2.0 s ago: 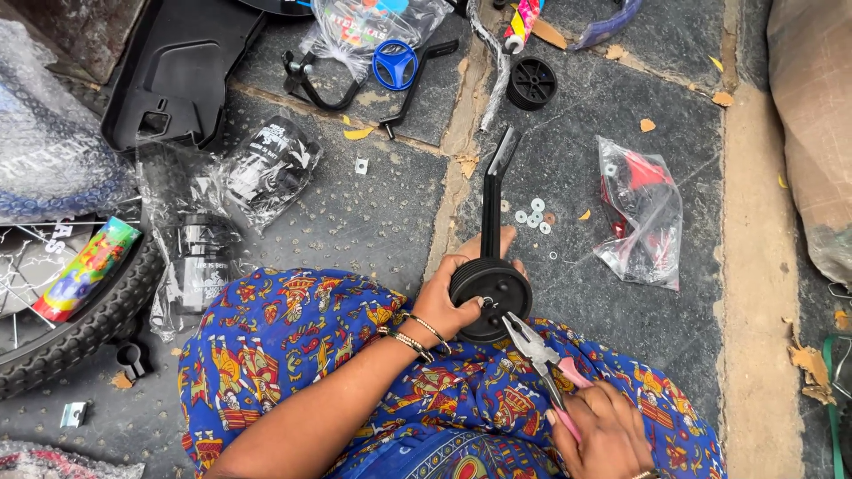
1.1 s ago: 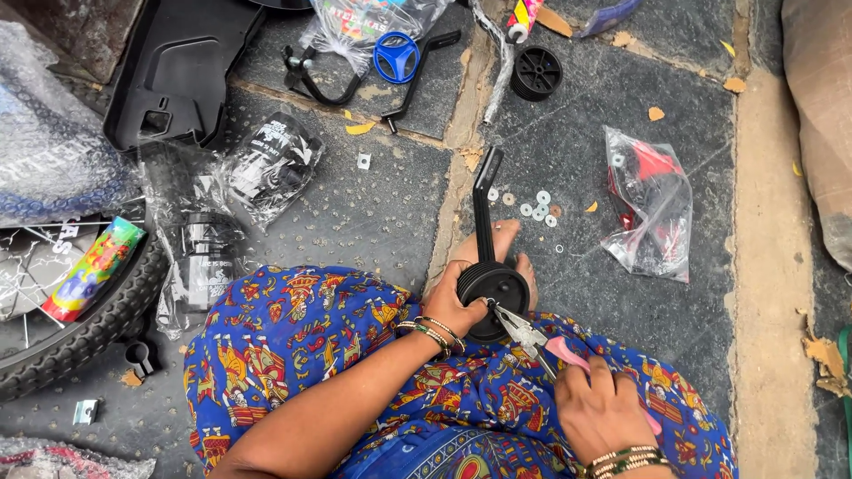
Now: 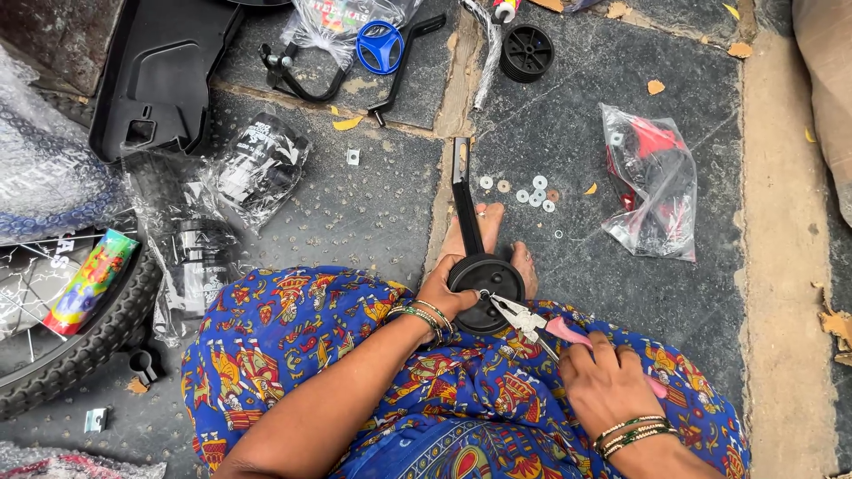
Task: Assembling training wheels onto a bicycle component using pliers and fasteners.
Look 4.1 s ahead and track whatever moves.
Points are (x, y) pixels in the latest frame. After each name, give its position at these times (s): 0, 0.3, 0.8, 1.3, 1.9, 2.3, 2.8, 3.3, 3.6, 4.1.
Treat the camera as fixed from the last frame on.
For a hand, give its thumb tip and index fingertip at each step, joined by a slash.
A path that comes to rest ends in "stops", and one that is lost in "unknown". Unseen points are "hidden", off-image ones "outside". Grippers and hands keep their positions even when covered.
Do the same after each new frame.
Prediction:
pink-handled pliers: (549, 333) (552, 336) (550, 330) (551, 324) (552, 322) (552, 318) (546, 313) (537, 308) (536, 311) (534, 329)
right hand: (579, 382)/(572, 355) (581, 383)/(575, 360) (580, 376)/(574, 352) (584, 371)/(580, 347) (585, 368)/(580, 349) (587, 362)/(578, 343) (578, 356)/(579, 346) (569, 353)/(567, 334) (569, 358)/(570, 341) (541, 371)/(552, 362)

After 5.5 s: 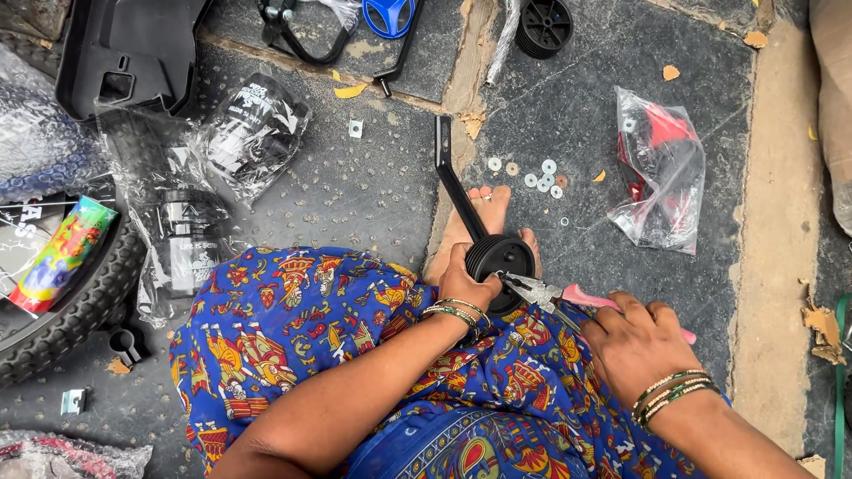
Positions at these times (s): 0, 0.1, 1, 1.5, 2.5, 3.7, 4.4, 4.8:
pink-handled pliers: (562, 301) (563, 299) (559, 299) (550, 293) (545, 312) (555, 296) (569, 337) (552, 334)
left hand: (497, 276)/(479, 251) (495, 276)/(479, 250) (497, 276)/(479, 250) (498, 276)/(478, 250) (494, 275)/(474, 252) (477, 279)/(468, 248) (489, 275)/(474, 242) (489, 280)/(475, 245)
right hand: (598, 357)/(586, 323) (597, 355)/(590, 324) (598, 351)/(587, 325) (583, 335)/(570, 305) (560, 355)/(569, 315) (605, 340)/(598, 325) (594, 376)/(593, 369) (581, 364)/(570, 362)

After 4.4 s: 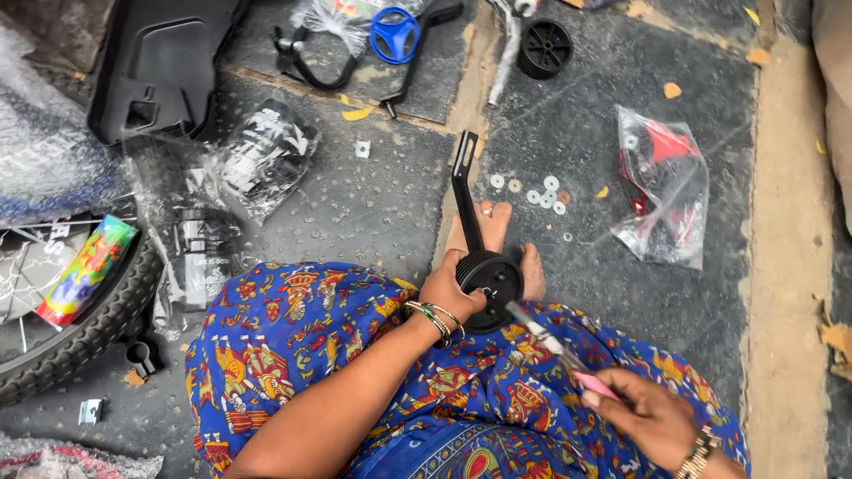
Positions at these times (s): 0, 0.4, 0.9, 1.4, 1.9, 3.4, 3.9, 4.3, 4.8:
pink-handled pliers: (562, 355) (545, 352) (542, 353) (541, 353) (540, 349) (540, 347) (533, 359) (559, 367) (534, 351)
right hand: (588, 395)/(587, 387) (574, 382)/(563, 380) (557, 383)/(553, 387) (550, 396)/(554, 373) (548, 398)/(554, 376) (555, 389)/(558, 370) (538, 394)/(551, 402) (579, 413)/(567, 401) (561, 382)/(545, 373)

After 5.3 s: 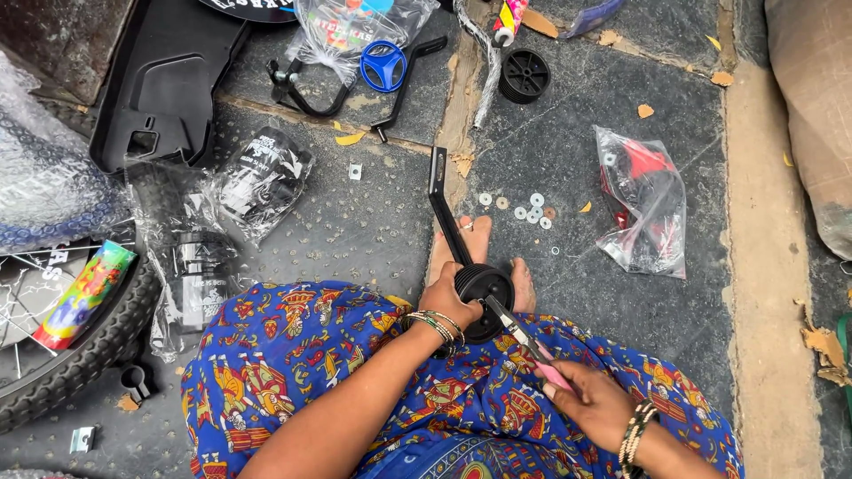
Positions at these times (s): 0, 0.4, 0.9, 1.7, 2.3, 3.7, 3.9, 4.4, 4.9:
pink-handled pliers: (537, 353) (531, 354) (536, 345) (521, 342) (538, 344) (539, 345) (538, 348) (540, 364) (547, 346)
right hand: (543, 390)/(536, 373) (542, 388)/(532, 375) (541, 373)/(537, 375) (531, 403)/(533, 379) (560, 398)/(556, 369) (554, 385)/(549, 353) (543, 388)/(547, 358) (550, 403)/(556, 400) (562, 373)/(556, 375)

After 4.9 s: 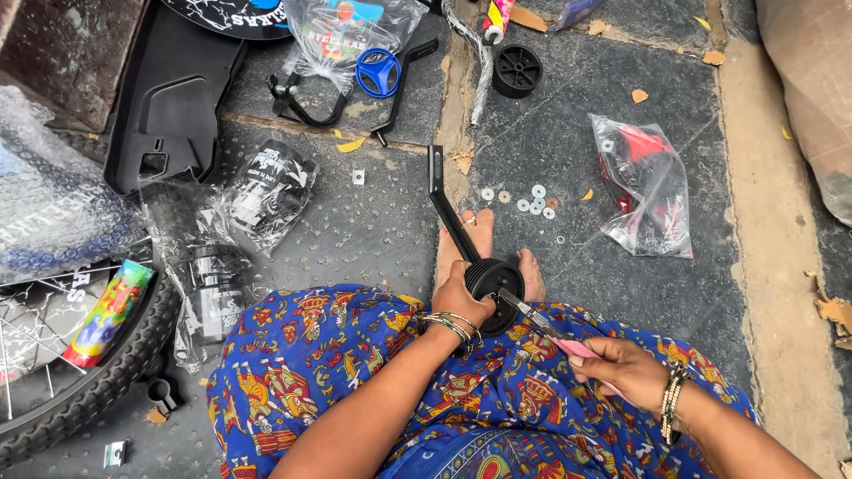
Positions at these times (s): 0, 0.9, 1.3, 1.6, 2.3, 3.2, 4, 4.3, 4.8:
pink-handled pliers: (558, 337) (541, 330) (546, 335) (569, 345) (544, 326) (531, 330) stops
left hand: (488, 299)/(469, 266) (489, 298)/(472, 267) (487, 296)/(474, 267) (481, 292)/(470, 267) (483, 267)/(471, 269) stops
right hand: (575, 361)/(569, 365) (559, 385)/(559, 367) (559, 383)/(560, 365) (578, 399)/(575, 383) (557, 385)/(559, 363) (530, 397)/(546, 387) (542, 398)/(545, 384) (536, 407)/(538, 370) (533, 410)/(543, 391)

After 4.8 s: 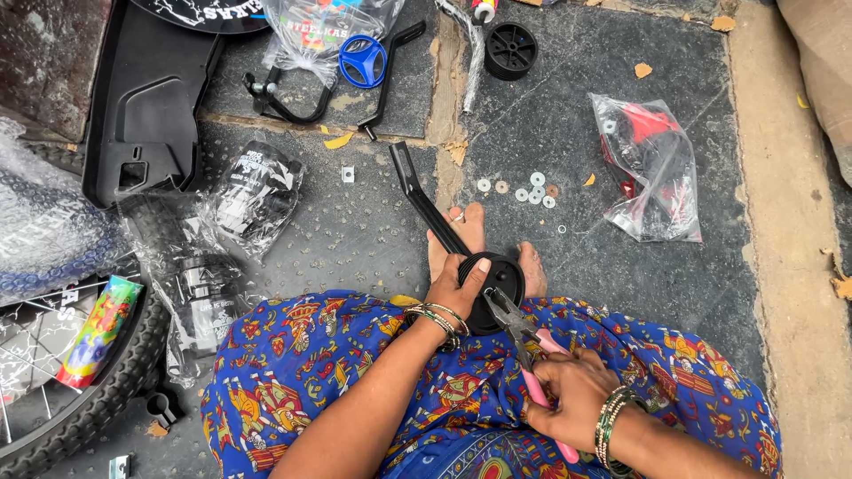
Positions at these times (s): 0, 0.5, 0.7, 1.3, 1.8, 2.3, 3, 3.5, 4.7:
black training wheel with metal bracket: (489, 279) (482, 278) (477, 277) (474, 258) (466, 254) (473, 265) (503, 341) (535, 321) (534, 298)
pink-handled pliers: (530, 343) (572, 353) (600, 358) (576, 280) (560, 285) (564, 285) (600, 330) (600, 330) hidden
left hand: (486, 265)/(472, 267) (482, 289)/(471, 266) (476, 290)/(464, 262) (471, 285)/(459, 239) (467, 283)/(450, 238) (465, 293)/(454, 243) (488, 367)/(502, 322) (498, 337)/(523, 313) (461, 293)/(472, 275)
right hand: (533, 413)/(543, 393) (593, 419)/(582, 397) (617, 421)/(601, 394) (581, 321)/(580, 295) (584, 324)/(577, 301) (573, 305)/(575, 282) (581, 307)/(547, 265) (653, 286)/(624, 285) (659, 255)/(615, 272)

